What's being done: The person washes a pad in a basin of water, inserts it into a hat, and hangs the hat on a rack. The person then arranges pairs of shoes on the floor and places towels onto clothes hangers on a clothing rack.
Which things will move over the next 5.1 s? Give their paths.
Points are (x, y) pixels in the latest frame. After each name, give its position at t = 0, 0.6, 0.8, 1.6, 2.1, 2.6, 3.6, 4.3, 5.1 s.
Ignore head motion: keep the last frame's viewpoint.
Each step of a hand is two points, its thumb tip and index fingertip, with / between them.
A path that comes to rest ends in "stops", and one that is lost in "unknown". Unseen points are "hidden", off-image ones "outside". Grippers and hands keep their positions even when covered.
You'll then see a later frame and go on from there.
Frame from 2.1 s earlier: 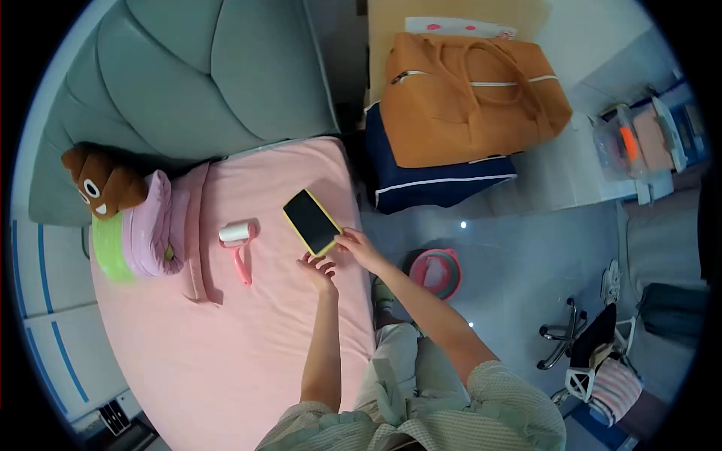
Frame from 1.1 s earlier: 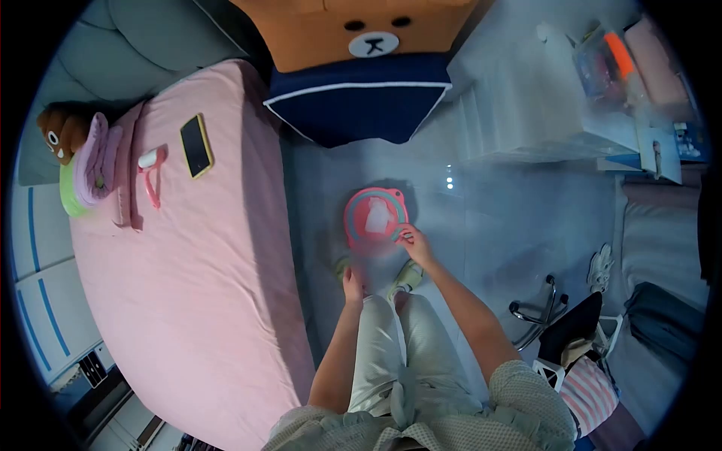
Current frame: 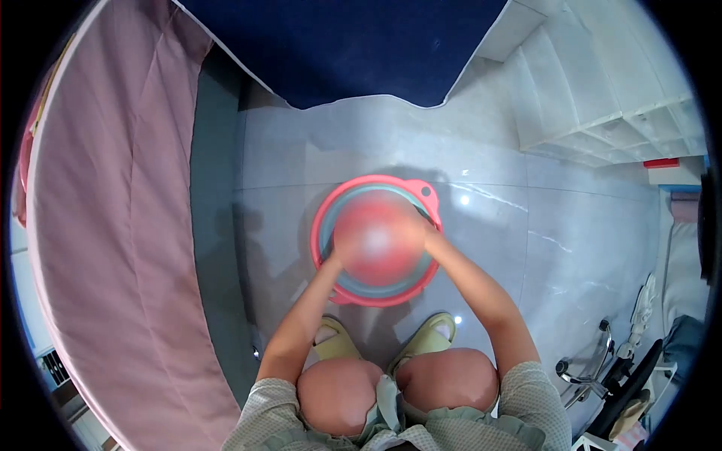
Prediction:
small white pad: (376, 238) (376, 246) (375, 239) (378, 234) (370, 234) (368, 247) (377, 251) stops
left hand: (366, 228)/(368, 228) (365, 229)/(360, 225) (361, 217)/(367, 217) (370, 243)/(364, 224) (373, 238)/(383, 233) (370, 228)/(378, 226) (387, 264)/(386, 255) (376, 245)/(391, 227) (382, 262)/(377, 266)
right hand: (383, 227)/(386, 222) (384, 228)/(392, 217) (379, 223)/(385, 216) (390, 238)/(381, 220) (381, 221)/(380, 211) (380, 262)/(382, 248) (395, 249)/(385, 233) (380, 256)/(391, 264) (395, 251)/(395, 245)

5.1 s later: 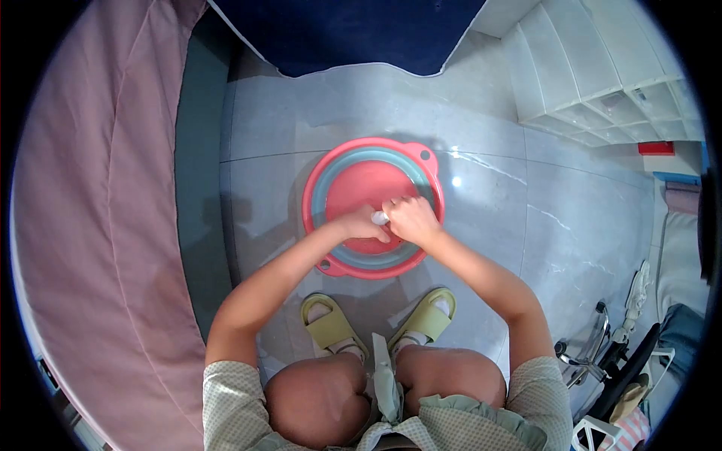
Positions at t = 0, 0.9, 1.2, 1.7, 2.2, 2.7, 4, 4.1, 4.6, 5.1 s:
small white pad: (380, 218) (380, 233) (382, 234) (380, 227) hidden hidden hidden hidden hidden hidden
left hand: (380, 231)/(374, 235) (364, 223)/(364, 215) (363, 235)/(366, 224) (360, 239)/(352, 215) unknown
right hand: (394, 218)/(393, 212) (383, 242)/(391, 231) (398, 235)/(395, 231) (393, 242)/(389, 209) unknown

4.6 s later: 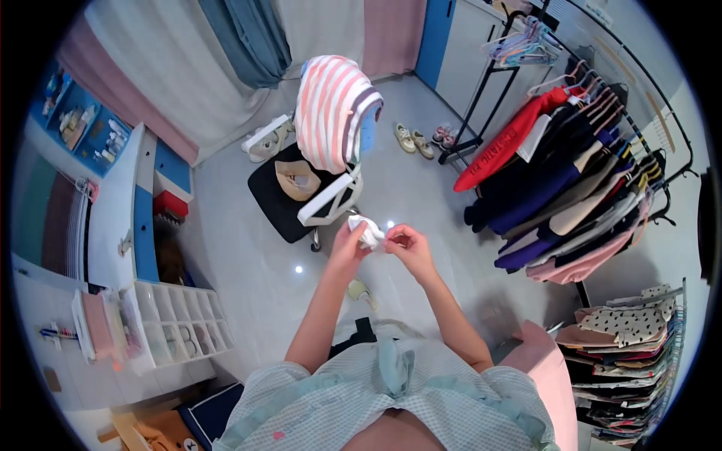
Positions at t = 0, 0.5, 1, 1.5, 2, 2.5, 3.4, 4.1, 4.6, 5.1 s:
small white pad: (368, 232) (307, 168) (289, 176) hidden hidden hidden (276, 146) (412, 105) (491, 62) (562, 37)
beige baseball cap: (297, 180) (297, 180) (297, 180) (294, 174) (297, 176) (293, 177) (321, 161) (440, 139) (507, 91) (554, 19)
left hand: (364, 226)/(366, 219) (308, 168)/(313, 163) (288, 168)/(292, 169) (293, 178)/(292, 176) (292, 182)/(293, 172) (282, 186)/(275, 176) (290, 135)/(292, 135) (428, 90)/(428, 91) (498, 48)/(497, 48) outside
right hand: (384, 243)/(385, 236) (315, 184)/(313, 182) (311, 164)/(309, 162) (313, 180)/(311, 176) (308, 184)/(307, 179) (287, 172)/(285, 168) (325, 128)/(318, 119) (468, 106)/(463, 102) (538, 64)/(532, 61) (573, 9)/(574, 6)

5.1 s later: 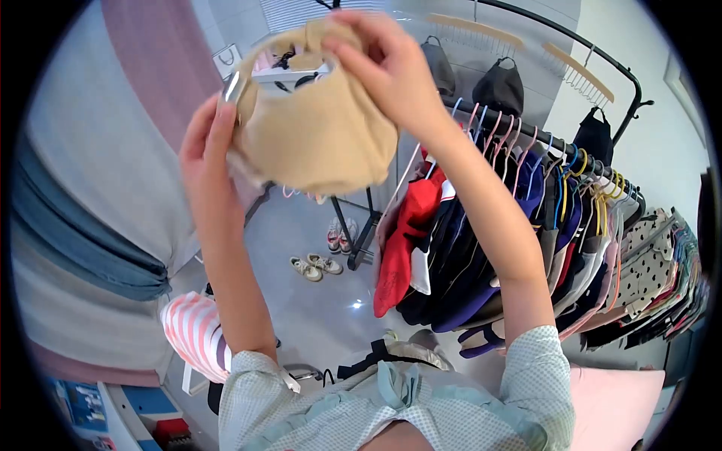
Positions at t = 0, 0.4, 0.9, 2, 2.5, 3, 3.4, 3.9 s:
small white pad: (348, 205) (436, 29) (549, 77) hidden hidden (536, 77) (418, 198) (272, 375)
beige baseball cap: (314, 118) (477, 36) (574, 85) (535, 95) (534, 108) (550, 111) stops
left hand: (223, 107)/(229, 96) outside (556, 53)/(553, 57) (534, 63)/(527, 63) (535, 79)/(527, 71) (537, 87)/(529, 66) (415, 187)/(397, 165) (277, 376)/(271, 369)
right hand: (331, 50)/(336, 26) outside (582, 55)/(579, 54) (551, 79)/(544, 80) (547, 98)/(544, 101) (554, 82)/(549, 83) (427, 191)/(422, 182) (282, 372)/(284, 364)

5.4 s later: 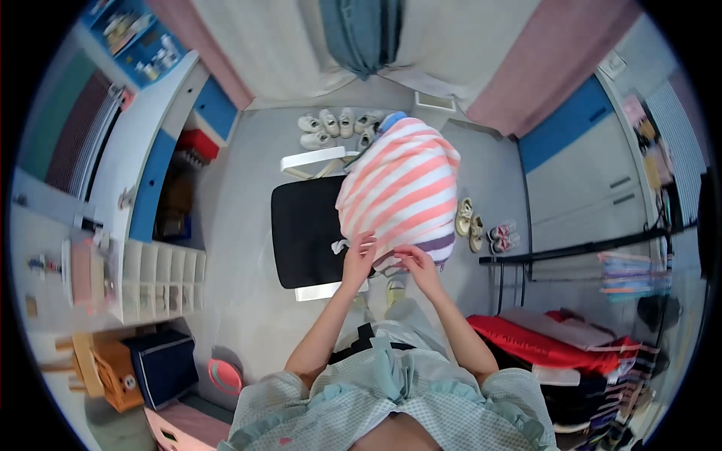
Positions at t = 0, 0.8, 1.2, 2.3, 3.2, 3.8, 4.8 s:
beige and white sneaker: (464, 216) (464, 216) (464, 216) (466, 216) (454, 248) (463, 250) (457, 260)
beige and white sneaker: (476, 233) (476, 233) (476, 233) (477, 228) (467, 234) (458, 240) (452, 249)
left hand: (374, 246)/(373, 232) (498, 261)/(500, 255) (488, 246)/(489, 242) (468, 217)/(470, 207) (456, 254)/(453, 249) (449, 258)/(451, 253) (437, 261)/(441, 259)
right hand: (402, 256)/(396, 248) (510, 274)/(506, 270) (502, 249)/(499, 247) (478, 232)/(482, 226) (467, 236)/(466, 234) (457, 247)/(457, 244) (444, 274)/(448, 271)

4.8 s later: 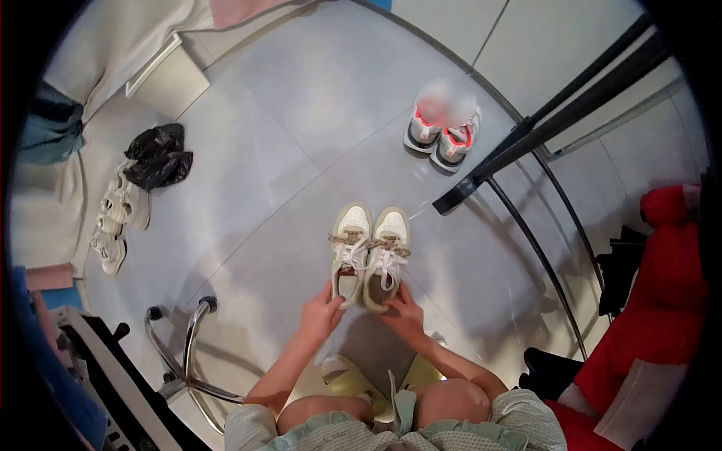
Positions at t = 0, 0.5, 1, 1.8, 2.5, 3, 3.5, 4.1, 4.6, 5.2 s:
beige and white sneaker: (387, 257) (489, 269) (548, 237) (544, 200) stops
beige and white sneaker: (351, 254) (457, 245) (537, 207) (535, 169) (526, 176) stops
gray sneaker with red lining: (426, 121) (426, 121) (426, 121) (426, 121) (426, 121) (428, 113) (410, 119) (369, 202) (367, 248) (371, 252)
gray sneaker with red lining: (456, 141) (456, 141) (456, 141) (456, 141) (456, 141) (459, 129) (451, 133) (409, 195) (408, 248) (414, 254)
left hand: (340, 310)/(341, 300) (409, 311)/(422, 301) (498, 258)/(508, 247) (509, 198)/(525, 181) (465, 198)/(474, 174) (425, 146)/(431, 118) (419, 155)/(418, 137) (369, 256)/(368, 242) (358, 310)/(361, 293) (363, 315)/(367, 307)
right hand: (382, 316)/(385, 302) (450, 328)/(459, 318) (515, 286)/(528, 279) (528, 229)/(541, 221) (481, 210)/(489, 193) (442, 158)/(463, 135) (444, 159)/(450, 145) (409, 242)/(411, 228) (398, 311)/(403, 289) (403, 312)/(412, 303)

